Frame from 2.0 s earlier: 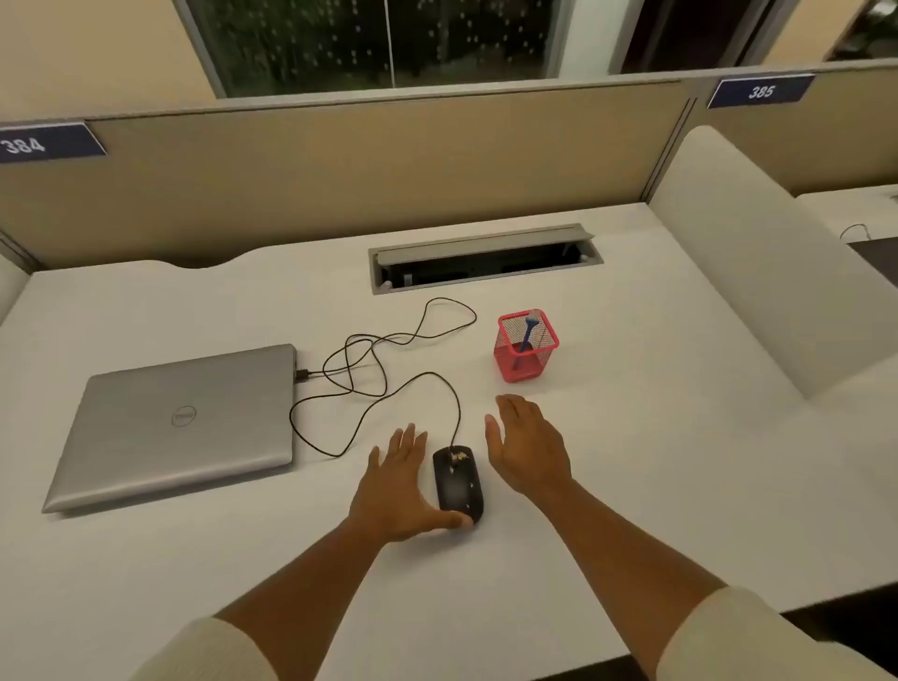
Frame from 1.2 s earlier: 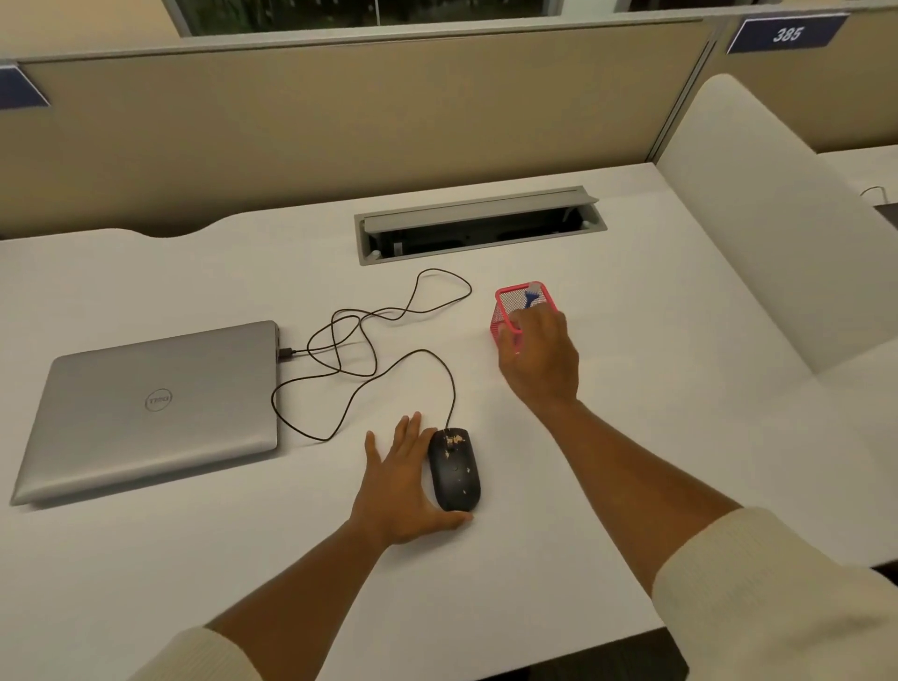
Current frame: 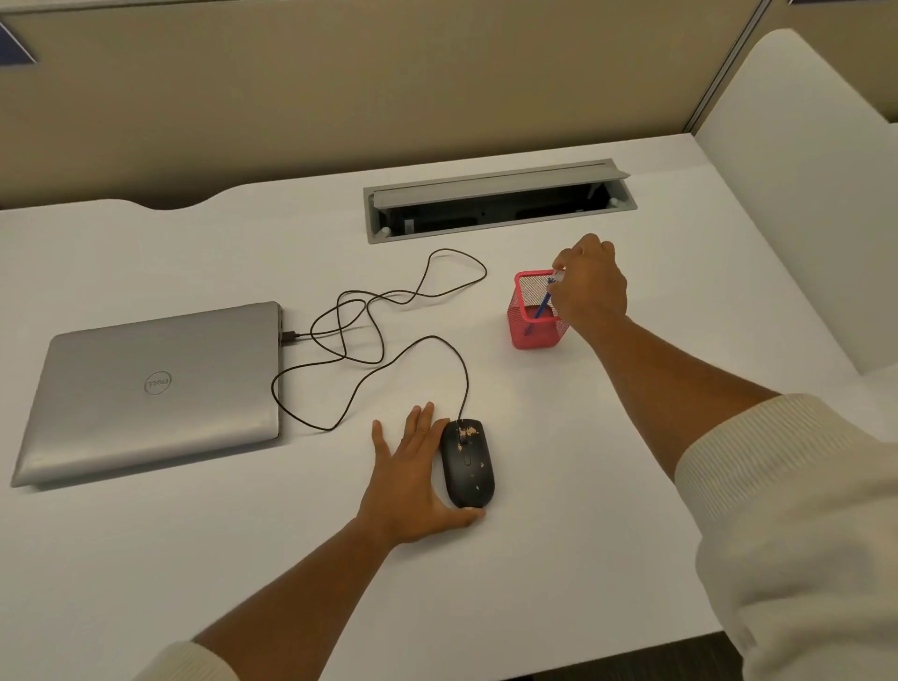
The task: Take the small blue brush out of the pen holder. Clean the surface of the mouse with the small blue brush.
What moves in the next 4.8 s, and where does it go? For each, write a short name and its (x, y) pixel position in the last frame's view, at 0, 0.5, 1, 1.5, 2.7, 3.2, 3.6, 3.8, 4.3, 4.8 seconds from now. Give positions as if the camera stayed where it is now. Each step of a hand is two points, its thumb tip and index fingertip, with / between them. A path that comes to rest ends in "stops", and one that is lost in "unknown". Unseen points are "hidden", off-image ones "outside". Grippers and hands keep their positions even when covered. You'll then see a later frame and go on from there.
small blue brush: (543, 303) (544, 305) (546, 301) (540, 302) (523, 328) (492, 456) (510, 509) (511, 557) outside outside
black wired mouse: (467, 462) (467, 462) (467, 462) (467, 462) (477, 498) (447, 578) (445, 644) (455, 677) outside outside
left hand: (485, 510)/(445, 415) (486, 509)/(446, 416) (489, 510)/(447, 416) (490, 511)/(449, 418) (502, 565)/(453, 447) (466, 665)/(426, 517) outside/(422, 575) outside/(431, 604) outside outside
right hand: (552, 287)/(565, 258) (553, 288)/(564, 261) (557, 291)/(558, 271) (546, 297)/(545, 281) (518, 332)/(525, 324) (506, 443)/(504, 423) (504, 490)/(536, 474) (507, 526)/(536, 512) outside/(548, 655) outside

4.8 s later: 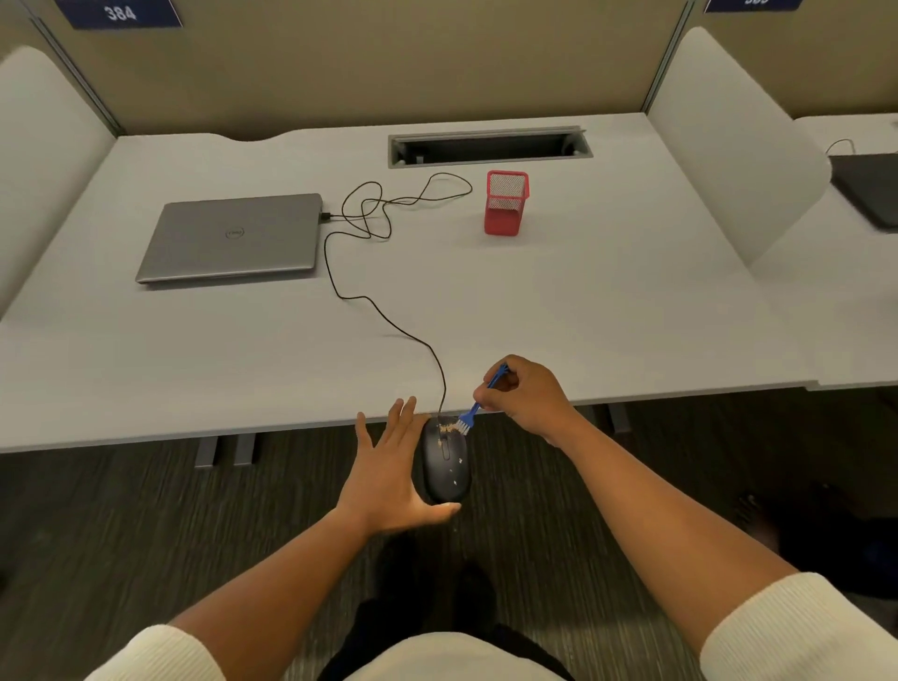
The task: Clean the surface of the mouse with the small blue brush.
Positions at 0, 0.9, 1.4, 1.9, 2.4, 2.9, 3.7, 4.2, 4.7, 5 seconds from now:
small blue brush: (483, 399) (491, 416) (494, 422) (491, 427) (492, 427) (479, 423) (478, 433) (492, 430) stops
black wired mouse: (446, 461) (459, 480) (459, 483) (458, 486) (453, 487) (452, 486) (454, 493) stops
left hand: (461, 503)/(430, 409) (472, 527)/(442, 429) (473, 530)/(444, 433) (471, 534)/(443, 436) (466, 534)/(439, 438) (464, 532)/(437, 436) (463, 541)/(440, 442) (462, 543)/(439, 444) stops
right hand: (475, 393)/(484, 382) (486, 410)/(496, 398) (490, 417)/(500, 406) (488, 421)/(498, 411) (488, 424)/(497, 413) (478, 416)/(487, 406) (474, 427)/(482, 415) (489, 425)/(499, 416) (488, 435)/(497, 425) (489, 426)/(499, 418)

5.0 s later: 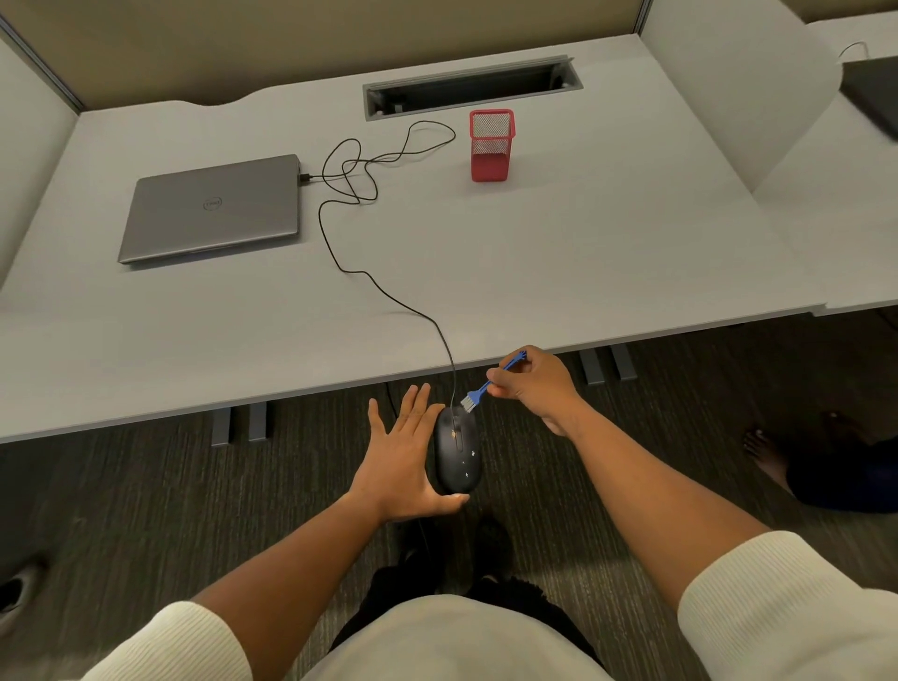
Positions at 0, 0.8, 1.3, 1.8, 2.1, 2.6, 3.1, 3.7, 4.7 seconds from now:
small blue brush: (491, 382) (492, 381) (493, 398) (495, 427) (502, 413) (497, 412) (492, 424) (508, 411) (490, 391)
left hand: (470, 495)/(440, 400) (470, 496)/(442, 402) (470, 495)/(441, 404) (476, 490)/(444, 400) (478, 485)/(443, 397) (481, 480)/(446, 394) (484, 478)/(448, 392) (484, 481)/(448, 395) (484, 489)/(447, 398)
right hand: (488, 376)/(498, 367) (489, 374)/(499, 366) (492, 395)/(496, 382) (493, 422)/(496, 408) (500, 409)/(504, 396) (491, 409)/(492, 399) (489, 422)/(488, 412) (501, 407)/(501, 400) (486, 388)/(488, 379)

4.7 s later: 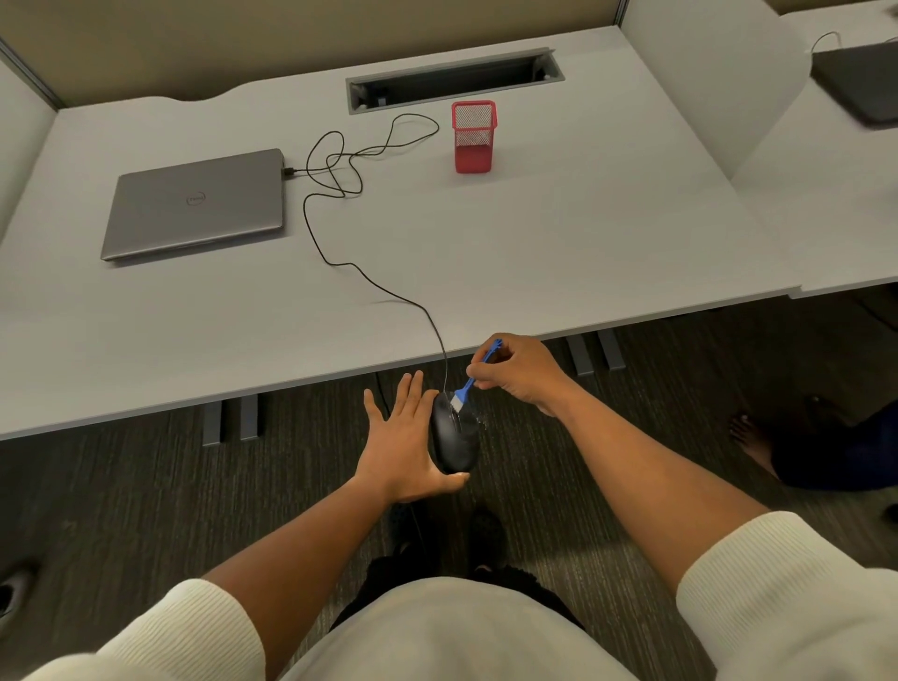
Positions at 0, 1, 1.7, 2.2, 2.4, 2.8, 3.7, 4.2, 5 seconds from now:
small blue brush: (474, 376) (456, 382) (456, 372) (457, 375) (470, 368) (466, 391) (482, 374) (474, 370) (461, 373)
left hand: (471, 473)/(434, 386) (461, 478)/(426, 388) (457, 479)/(424, 389) (458, 478)/(425, 389) (457, 477)/(423, 389) (458, 475)/(426, 387) (459, 482)/(427, 392) (455, 485)/(423, 392) (454, 488)/(424, 395)
right hand: (470, 373)/(473, 365) (451, 376)/(455, 371) (450, 366)/(455, 361) (453, 369)/(458, 363) (466, 363)/(471, 356) (462, 386)/(464, 380) (476, 374)/(481, 367) (470, 366)/(477, 359) (458, 369)/(464, 361)

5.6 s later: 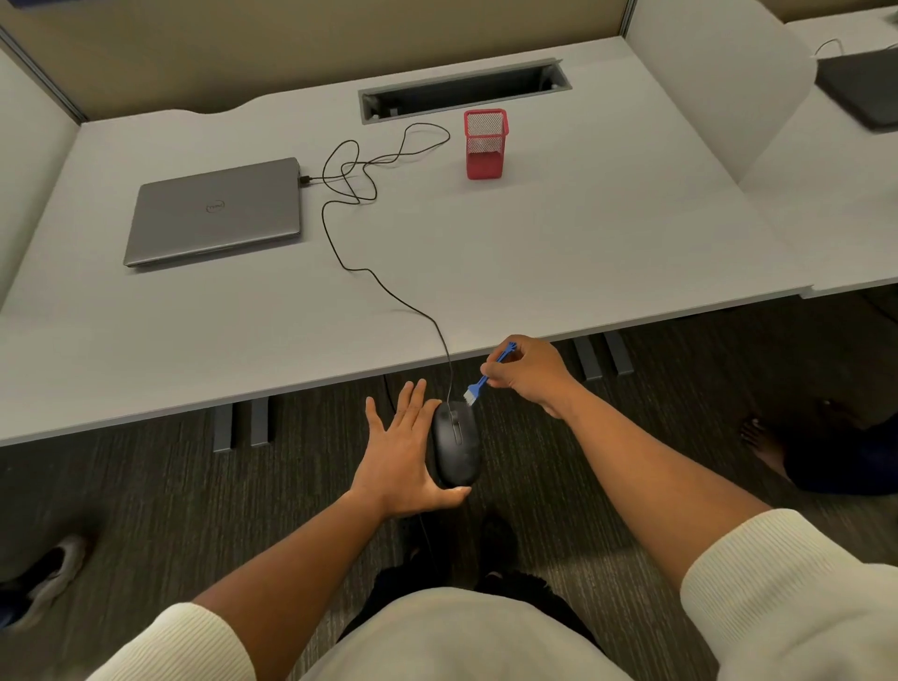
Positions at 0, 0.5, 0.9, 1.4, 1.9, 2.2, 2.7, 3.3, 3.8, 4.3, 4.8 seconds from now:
small blue brush: (488, 374) (483, 382) (484, 388) (497, 377) (493, 372) (494, 370) (498, 380) (488, 405) (480, 416) (488, 426) (487, 421)
right hand: (483, 372)/(489, 364) (479, 381)/(483, 372) (480, 386)/(483, 378) (493, 379)/(494, 370) (490, 370)/(493, 360) (490, 366)/(492, 357) (493, 378)/(494, 368) (487, 404)/(485, 392) (475, 413)/(473, 403) (484, 421)/(480, 412) (484, 416)/(482, 407)

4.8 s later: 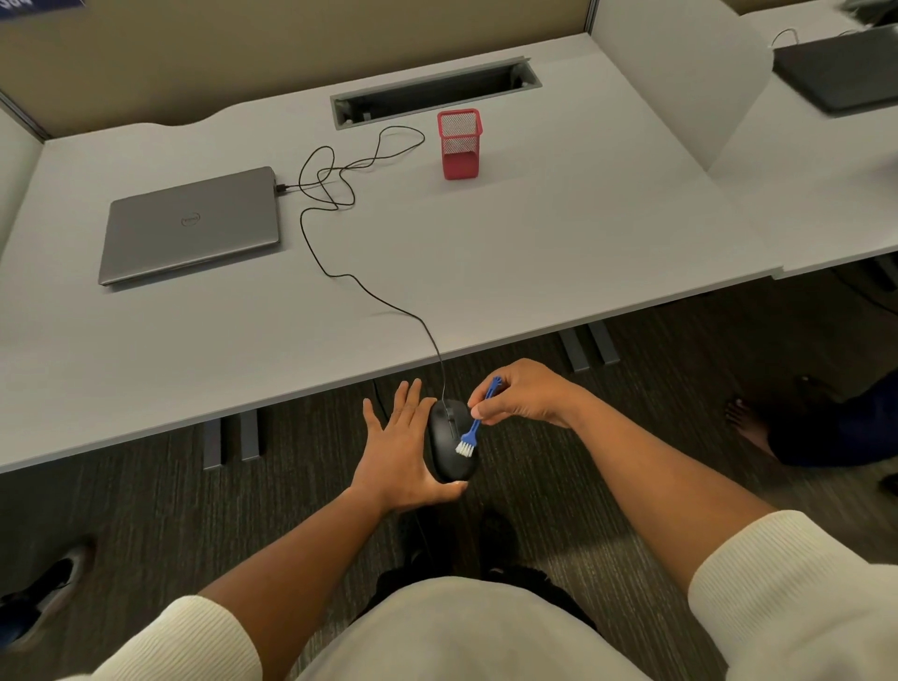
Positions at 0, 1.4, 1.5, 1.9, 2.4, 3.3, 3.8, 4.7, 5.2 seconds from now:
small blue brush: (478, 418) (491, 373) (484, 369) (484, 364) (479, 367) (479, 360) (467, 367) (467, 369) (479, 346)
black wired mouse: (452, 440) (453, 437) (453, 436) (455, 431) (458, 430) (454, 431) (456, 429) (461, 428) (469, 411)
left hand: (469, 481)/(433, 395) (468, 479)/(435, 392) (469, 478)/(436, 390) (470, 473)/(438, 387) (472, 470)/(440, 384) (471, 473)/(438, 386) (470, 471)/(439, 385) (473, 470)/(443, 383) (481, 454)/(452, 365)
right hand: (475, 414)/(472, 405) (487, 371)/(485, 364) (480, 366)/(480, 359) (480, 362)/(481, 355) (476, 364)/(476, 353) (473, 354)/(475, 346) (456, 362)/(461, 358) (456, 366)/(462, 365) (470, 343)/(474, 341)

